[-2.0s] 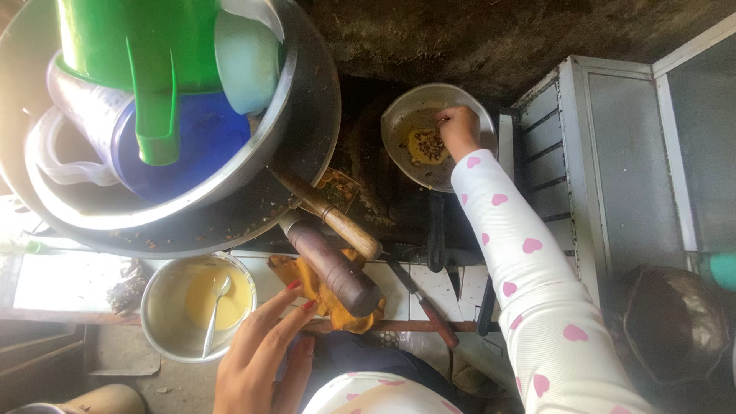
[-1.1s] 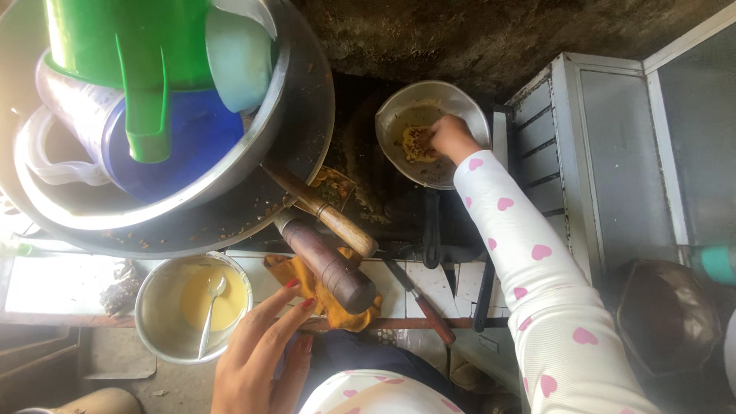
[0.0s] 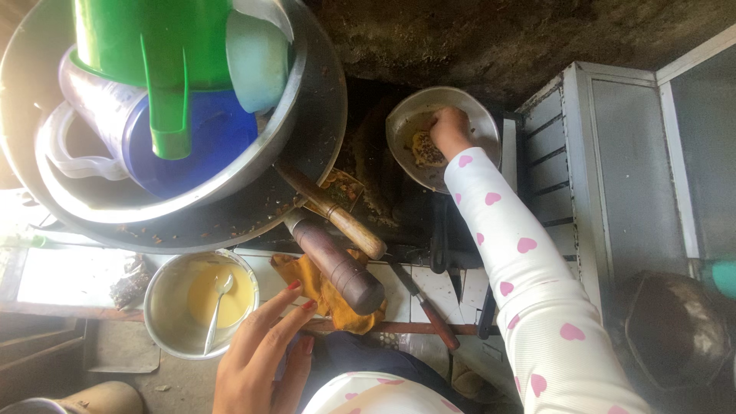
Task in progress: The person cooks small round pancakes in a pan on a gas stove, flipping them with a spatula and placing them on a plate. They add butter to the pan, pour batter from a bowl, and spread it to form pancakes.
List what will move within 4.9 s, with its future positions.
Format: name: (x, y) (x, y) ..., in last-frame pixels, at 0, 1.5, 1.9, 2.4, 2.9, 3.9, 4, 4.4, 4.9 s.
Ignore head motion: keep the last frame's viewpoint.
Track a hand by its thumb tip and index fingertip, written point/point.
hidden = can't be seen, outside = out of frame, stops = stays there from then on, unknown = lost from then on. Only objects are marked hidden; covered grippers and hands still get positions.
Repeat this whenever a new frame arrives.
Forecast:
left hand: (305, 343)/(308, 307) (331, 334)/(331, 295) (346, 308)/(342, 297) outside outside outside outside outside outside
right hand: (436, 126)/(428, 124) (451, 138)/(453, 123) (459, 158)/(477, 111) outside outside outside outside outside outside

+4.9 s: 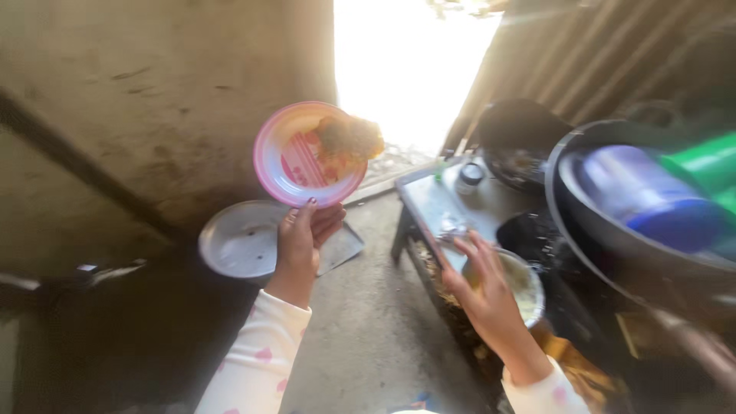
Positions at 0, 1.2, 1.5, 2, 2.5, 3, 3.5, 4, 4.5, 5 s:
pink plastic plate: (311, 155) (522, 141) (485, 181) (465, 199) (510, 207) (532, 195) (554, 186) (548, 189) (571, 190) (517, 189)
smaller pancake with sprinkles: (340, 135) (530, 129) (498, 171) (479, 183) (497, 188) (520, 175) (644, 75) (654, 72) (563, 148) (507, 157)
round pancake with sprinkles: (363, 140) (541, 152) (502, 192) (486, 206) (528, 214) (552, 205) (573, 191) (567, 196) (594, 197) (537, 193)
left hand: (312, 202)/(330, 201) (444, 147)/(450, 157) (425, 181)/(430, 188) (423, 204)/(428, 188) (466, 229)/(461, 199) (488, 216)/(481, 185) (510, 208)/(500, 174) (504, 209)/(494, 179) (514, 210)/(507, 175) (470, 214)/(460, 181)
right hand: (448, 275)/(456, 244) (621, 129)/(616, 99) (528, 173)/(506, 161) (501, 187)/(482, 170) (510, 182)/(513, 183) (525, 161)/(518, 162) (658, 58)/(655, 54) (664, 45)/(656, 45) (558, 131)/(543, 129) (506, 110)/(501, 104)

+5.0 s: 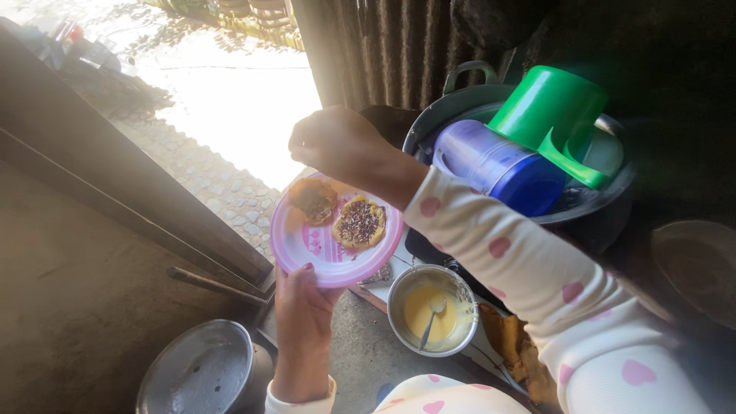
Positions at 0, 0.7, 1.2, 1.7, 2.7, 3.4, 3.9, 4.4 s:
pink plastic plate: (337, 228) (333, 243) (330, 255) (335, 275) (349, 260) (361, 243) (371, 226) (371, 226)
smaller pancake with sprinkles: (313, 200) (314, 231) (311, 245) (320, 268) (337, 251) (350, 235) (361, 222) (361, 222)
round pancake with sprinkles: (359, 223) (349, 239) (342, 249) (344, 268) (357, 255) (369, 240) (380, 229) (380, 229)
left hand: (308, 267)/(297, 230) (315, 275)/(303, 251) (315, 280)/(305, 263) (327, 290)/(314, 287) (336, 264)/(310, 269) (411, 235)/(383, 179) (682, 358)/(714, 278) outside
right hand: (297, 152)/(291, 146) (354, 213)/(348, 187) (376, 238)/(370, 224) (371, 239)/(364, 229) (376, 238)/(372, 223) (443, 227)/(475, 185) outside outside

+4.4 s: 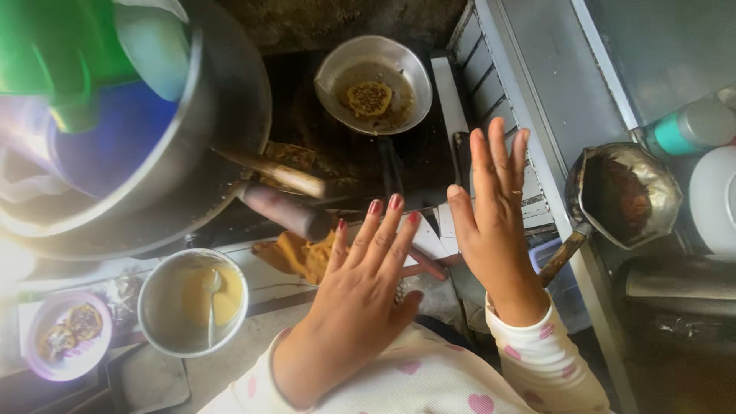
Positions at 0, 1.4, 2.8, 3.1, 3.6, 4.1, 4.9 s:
small silver frying pan with black handle: (375, 86) (374, 84) (399, 121) (393, 108) (402, 122) (401, 128) (387, 135)
long black spatula: (462, 159) (461, 147) (467, 149) (491, 147) (509, 135) (514, 126) (507, 135)
yellow pancake with sprinkles: (369, 98) (369, 98) (388, 117) (386, 100) (396, 113) (394, 117) (360, 137)
left hand: (415, 297)/(410, 215) (389, 174)/(393, 171) (403, 198)/(413, 210) (397, 201)/(407, 212) (386, 218)/(396, 230) (378, 228)/(389, 241) (365, 231)/(375, 243)
right hand: (454, 189)/(477, 134) (501, 203)/(506, 179) (528, 184)/(520, 158) (565, 183)/(554, 155) (583, 171)/(568, 142) (591, 162)/(576, 131) (594, 164)/(575, 139)

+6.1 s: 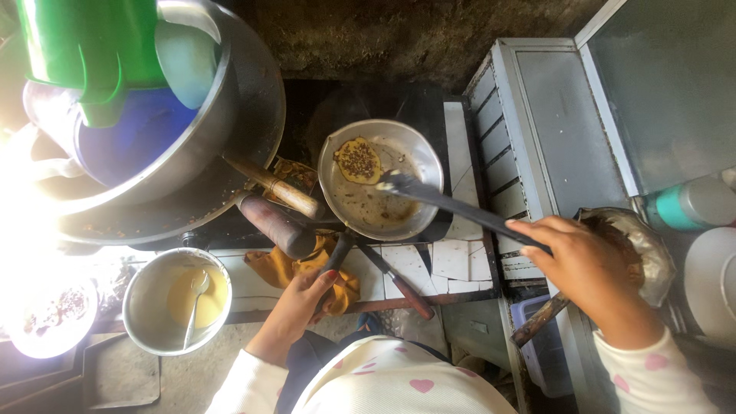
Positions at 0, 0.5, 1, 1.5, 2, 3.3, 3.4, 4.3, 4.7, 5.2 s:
small silver frying pan with black handle: (381, 179) (371, 173) (378, 168) (379, 168) (380, 168) (379, 171) (379, 169) (375, 178) (365, 177) (384, 181)
long black spatula: (458, 208) (429, 208) (423, 198) (435, 201) (440, 204) (458, 191) (459, 180) (479, 211) (460, 204) (446, 189)
yellow pancake with sprinkles: (359, 161) (344, 156) (352, 149) (364, 148) (371, 151) (378, 157) (380, 151) (361, 175) (353, 174) (370, 184)
right hand: (522, 250)/(511, 221) (481, 256)/(471, 228) (460, 243)/(457, 215) (471, 253)/(474, 227) (474, 256)/(477, 229) (510, 227)/(496, 210) (512, 222)/(499, 204) (566, 234)/(543, 208) (532, 236)/(520, 211) (511, 221)/(500, 189)

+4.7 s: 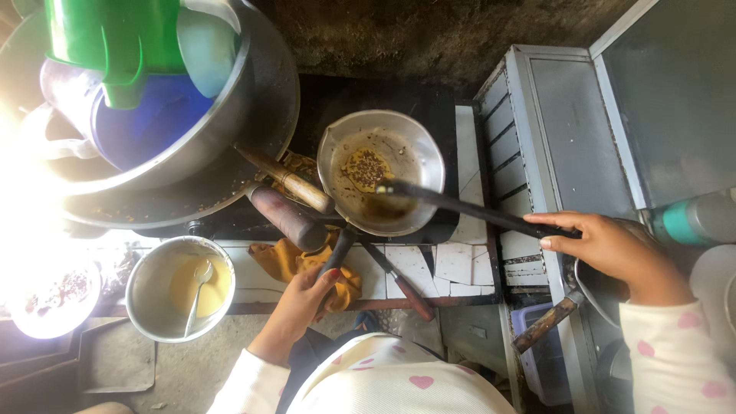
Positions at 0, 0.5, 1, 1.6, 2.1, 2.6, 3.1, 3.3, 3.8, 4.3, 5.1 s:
small silver frying pan with black handle: (381, 174) (400, 179) (388, 167) (394, 182) (379, 233) (244, 313) outside outside outside outside outside
long black spatula: (471, 209) (463, 191) (487, 220) (433, 214) (430, 269) (323, 330) (144, 354) (100, 336) (74, 314) (49, 308) (107, 374)
yellow pancake with sprinkles: (368, 170) (390, 180) (372, 164) (366, 160) (352, 234) (209, 334) outside outside outside outside outside
left hand: (335, 271)/(342, 281) (347, 276)/(355, 286) (348, 271)/(355, 277) (351, 284)/(359, 293) (323, 335)/(332, 345) outside outside outside outside outside outside
right hand: (540, 246)/(530, 221) (524, 228)/(516, 196) (554, 265)/(548, 233) (476, 265)/(476, 235) (485, 313)/(481, 285) (379, 364)/(368, 338) (214, 364)/(193, 342) (159, 337)/(139, 319) (117, 300)/(100, 295) (79, 283)/(83, 283) (173, 371)/(163, 346)

